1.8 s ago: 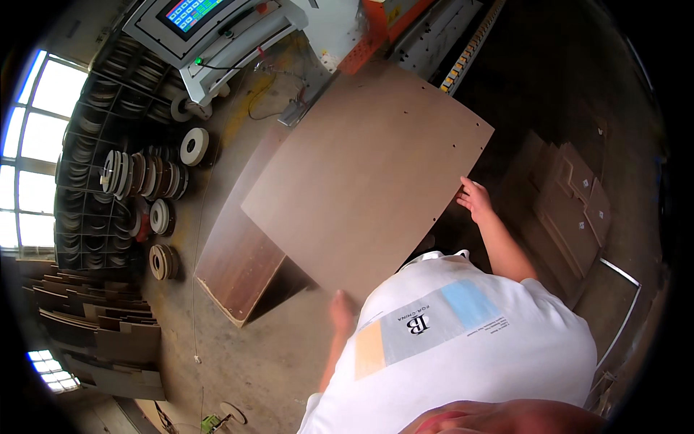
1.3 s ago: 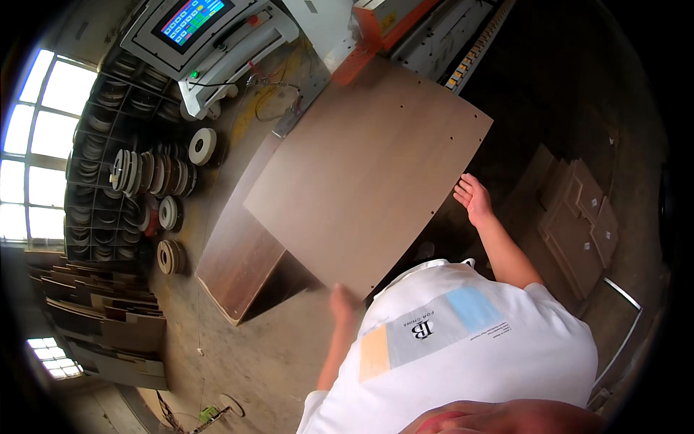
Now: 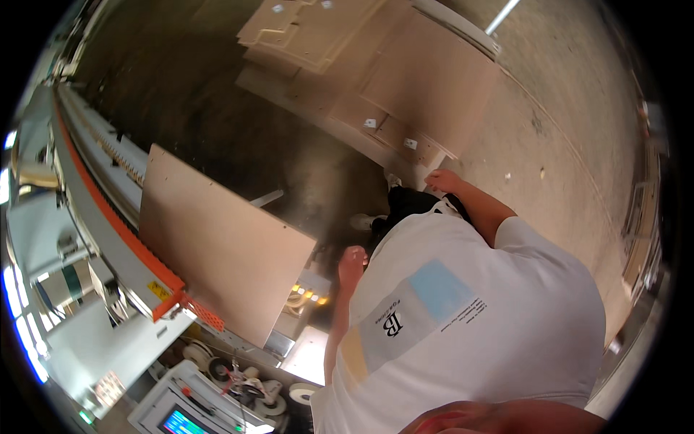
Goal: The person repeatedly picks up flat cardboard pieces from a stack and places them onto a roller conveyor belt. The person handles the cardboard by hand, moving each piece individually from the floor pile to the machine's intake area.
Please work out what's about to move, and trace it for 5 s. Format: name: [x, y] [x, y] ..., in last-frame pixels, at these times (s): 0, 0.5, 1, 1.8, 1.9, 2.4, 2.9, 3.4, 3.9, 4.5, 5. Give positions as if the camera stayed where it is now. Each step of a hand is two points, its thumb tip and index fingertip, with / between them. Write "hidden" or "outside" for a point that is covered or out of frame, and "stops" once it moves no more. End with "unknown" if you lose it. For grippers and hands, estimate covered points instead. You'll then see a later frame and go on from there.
brown rectangular panel with drilled holes: [430, 81] [430, 81] [430, 81] [436, 115] [439, 119] [423, 139] [329, 174] [303, 250] [285, 285] [279, 285] [249, 268]
left hand: [363, 251]/[363, 250] [366, 236]/[368, 237] [375, 235]/[374, 237] [384, 137]/[385, 137] [387, 131]/[388, 133] [391, 188]/[388, 186] [367, 288]/[362, 270] [366, 321]/[367, 307] [356, 340]/[361, 335] stops
right hand: [426, 179]/[429, 183] [442, 171]/[441, 178] [458, 151]/[461, 163] [486, 182]/[472, 196] [492, 189]/[478, 201] [498, 185]/[495, 197] [442, 154]/[445, 160] [386, 191]/[394, 188] [380, 269]/[380, 255] [370, 268]/[370, 258] [328, 250]/[330, 242]

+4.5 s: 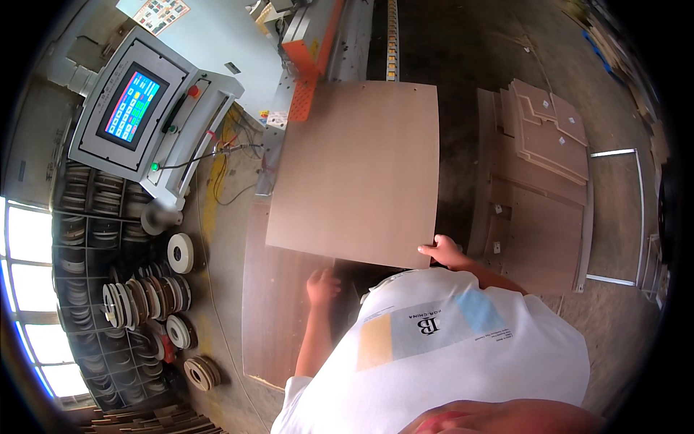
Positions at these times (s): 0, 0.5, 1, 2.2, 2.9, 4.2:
brown rectangular panel with drilled holes: [360, 170] [363, 137] [456, 50] stops
brown rectangular panel with drilled holes: [544, 239] [544, 239] [544, 239] [538, 244] [554, 258] [507, 200]
left hand: [329, 270]/[332, 271] [327, 269]/[330, 270] [396, 261]/[393, 259] [449, 242]/[444, 243] [496, 209]/[492, 214] [442, 252]/[445, 244]
right hand: [420, 248]/[423, 246] [424, 202]/[426, 203] [467, 242]/[466, 245] [496, 291]/[482, 294] [496, 315]/[475, 312] [525, 289]/[513, 292]

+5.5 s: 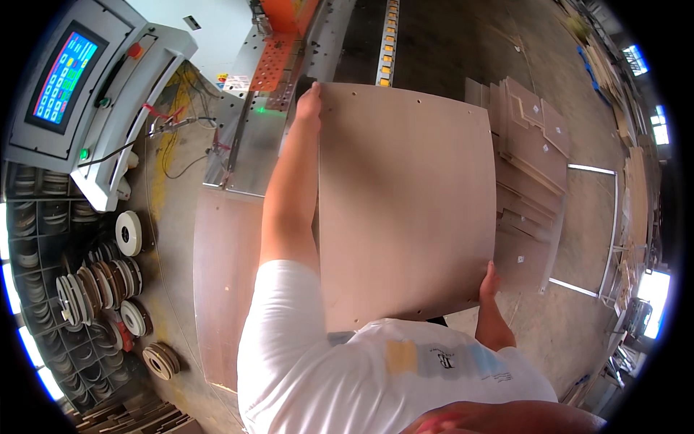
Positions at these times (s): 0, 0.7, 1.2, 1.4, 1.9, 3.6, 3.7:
brown rectangular panel with drilled holes: [403, 201] [402, 200] [401, 198] [401, 200] [396, 191] [374, 118] [374, 118]
left hand: [315, 84]/[324, 88] [311, 106]/[318, 107] [310, 83]/[318, 85] [314, 89]/[321, 94] [301, 196]/[306, 203] [327, 287]/[322, 291] [330, 288]/[325, 290]
right hand: [492, 260]/[489, 264] [491, 259]/[483, 264] [491, 259]/[487, 263] [489, 260]/[485, 263] [486, 251]/[480, 259] [429, 210]/[422, 217] [428, 216]/[423, 222]

